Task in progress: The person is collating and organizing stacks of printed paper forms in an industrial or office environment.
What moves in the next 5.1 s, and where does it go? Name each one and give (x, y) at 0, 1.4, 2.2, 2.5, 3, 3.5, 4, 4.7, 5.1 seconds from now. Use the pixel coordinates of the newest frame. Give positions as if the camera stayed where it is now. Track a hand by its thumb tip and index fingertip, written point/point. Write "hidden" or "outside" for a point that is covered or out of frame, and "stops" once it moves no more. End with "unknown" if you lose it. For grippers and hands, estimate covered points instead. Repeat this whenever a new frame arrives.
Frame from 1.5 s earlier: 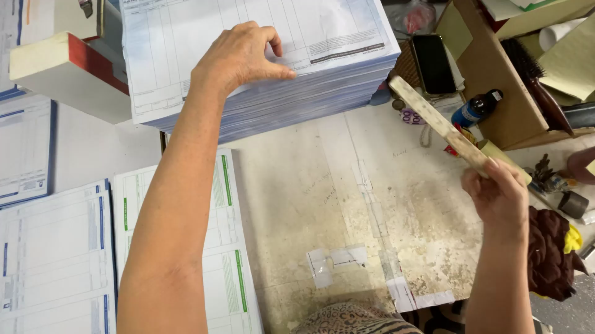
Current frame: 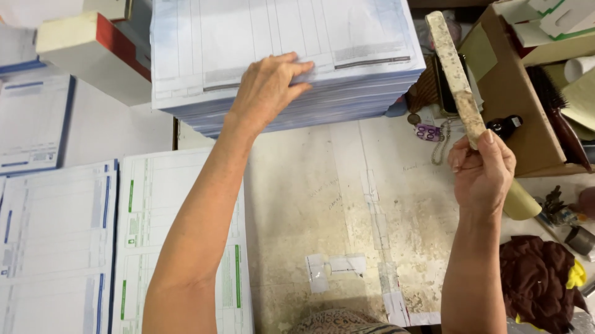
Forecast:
worn flat paper-folding stick: (457, 82) (491, 105) (433, 41) (393, 77) (393, 77) (393, 77) (393, 77) (393, 77) hidden
wrinkled form with black bars: (279, 39) (279, 39) (251, 67) (379, 162) (364, 246) (335, 257) stops
left hand: (308, 91)/(310, 68) (378, 80)/(381, 63) (333, 62)/(332, 38) (384, 257)/(404, 263) (334, 294)/(341, 299) (183, 113)/(158, 81) (188, 113)/(176, 87) (183, 154)/(138, 112) (103, 317)/(94, 304)
right hand: (487, 135)/(462, 150) (528, 157)/(497, 172) (470, 97)/(452, 113) (454, 121)/(440, 110) (419, 241)/(429, 203) (414, 112)/(455, 70) (403, 82)/(422, 52) (432, 146)/(461, 115) (327, 276)/(336, 248)

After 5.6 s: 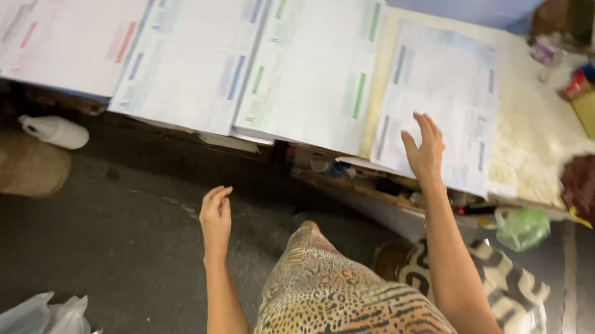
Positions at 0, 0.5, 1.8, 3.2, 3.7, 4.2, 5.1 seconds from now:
left hand: (224, 201)/(227, 191) (157, 244)/(157, 233) (49, 148)/(63, 140) (32, 108)/(46, 94) (17, 94)/(33, 85) (13, 101)/(24, 97) outside
right hand: (401, 137)/(413, 119) (239, 111)/(243, 128) outside outside outside (34, 102)/(50, 100) outside

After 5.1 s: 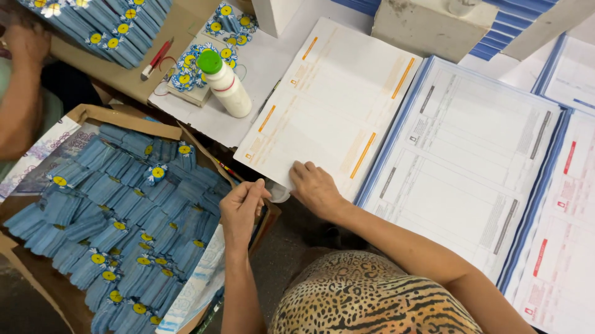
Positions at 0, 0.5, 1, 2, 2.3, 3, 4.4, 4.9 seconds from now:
set of forms with orange-marked top sheet: (330, 107) (337, 99) (413, 126) (567, 195) outside outside outside outside
set of forms with orange-marked top sheet: hidden hidden (308, 127) (407, 159) (417, 165) (420, 166) (591, 279) outside
left hand: (260, 184)/(267, 194) (304, 194)/(304, 179) (298, 187)/(305, 180) (401, 244)/(424, 239) (416, 264)/(424, 255) (414, 241)/(402, 240) outside outside
right hand: (293, 195)/(294, 174) (307, 160)/(316, 165) (426, 222)/(406, 201) outside outside outside/(573, 328) outside outside

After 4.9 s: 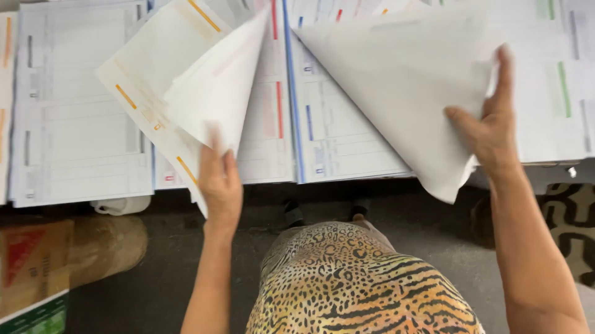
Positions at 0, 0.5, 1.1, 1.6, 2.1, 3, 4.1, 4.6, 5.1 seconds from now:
set of forms with orange-marked top sheet: (409, 88) (531, 61) (529, 58) outside (510, 56) outside (544, 23) (594, 65) hidden
set of forms with orange-marked top sheet: (181, 93) (289, 105) (286, 103) (388, 89) (377, 97) hidden hidden hidden hidden
left hand: (228, 157)/(223, 132) (345, 186)/(351, 177) (341, 173)/(331, 176) (443, 169)/(466, 153) (467, 157)/(462, 157) outside outside (328, 93)/(323, 72) (237, 145)/(210, 121)
right hand: (452, 107)/(485, 60) (531, 153)/(521, 137) (525, 161)/(526, 155) outside (513, 125)/(492, 125) outside outside outside (546, 54)/(553, 33)

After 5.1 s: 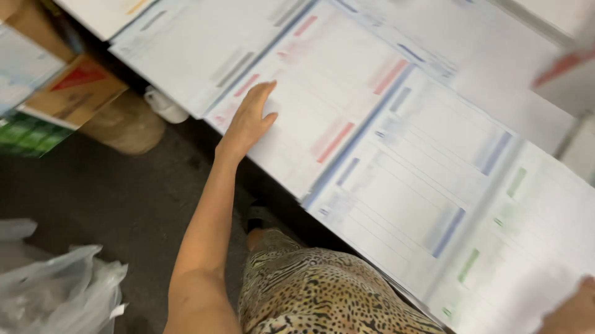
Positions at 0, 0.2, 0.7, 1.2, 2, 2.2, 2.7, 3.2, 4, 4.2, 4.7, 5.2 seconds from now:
set of forms with orange-marked top sheet: (107, 14) (107, 14) (107, 14) outside outside outside (209, 11) (251, 4) (353, 123) (363, 132) (434, 153) (458, 196)
set of forms with orange-marked top sheet: hidden hidden hidden hidden outside outside outside outside (221, 37) (228, 44) (235, 60) (313, 104)
left hand: (274, 116)/(272, 82) (196, 81)/(184, 46) (131, 65)/(135, 45) (123, 54)/(121, 49) (185, 82)/(184, 81) (125, 48)/(139, 29) (135, 51)/(134, 46) (107, 5)/outside (212, 123)/(210, 120) (212, 114)/(206, 114) (251, 129)/(262, 121) (278, 183)/(288, 179)
right hand: (558, 258)/(577, 246) (458, 186)/(457, 176) (355, 148)/(353, 140) (324, 133)/(322, 125) (208, 102)/(185, 66) (214, 106)/(201, 91) (217, 109)/(224, 108) (299, 37)/(300, 1) (312, 208)/(316, 200) (317, 207)/(327, 208) (445, 205)/(435, 180) (387, 276)/(399, 272)

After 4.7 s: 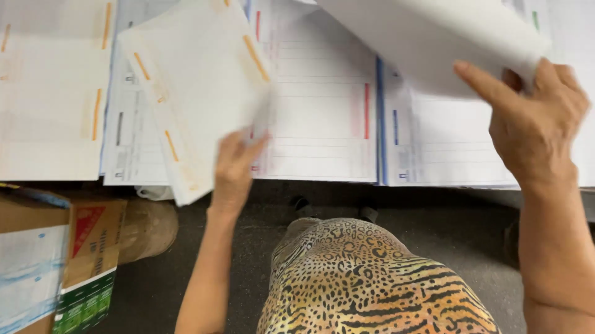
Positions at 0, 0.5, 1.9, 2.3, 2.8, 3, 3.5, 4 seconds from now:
set of forms with orange-marked top sheet: (442, 42) (478, 68) outside outside outside outside outside outside
set of forms with orange-marked top sheet: (195, 93) (293, 81) (448, 114) (433, 110) (516, 99) (565, 121) (536, 165) (591, 122)
left hand: (252, 148)/(256, 133) (308, 178)/(314, 167) (447, 199)/(441, 194) (434, 188)/(420, 184) (458, 175)/(474, 148) (520, 192)/(556, 184) (548, 211)/(552, 198) (587, 186)/(575, 178)
right hand: (490, 82)/(465, 65) (461, 186)/(469, 176) outside outside outside outside outside outside

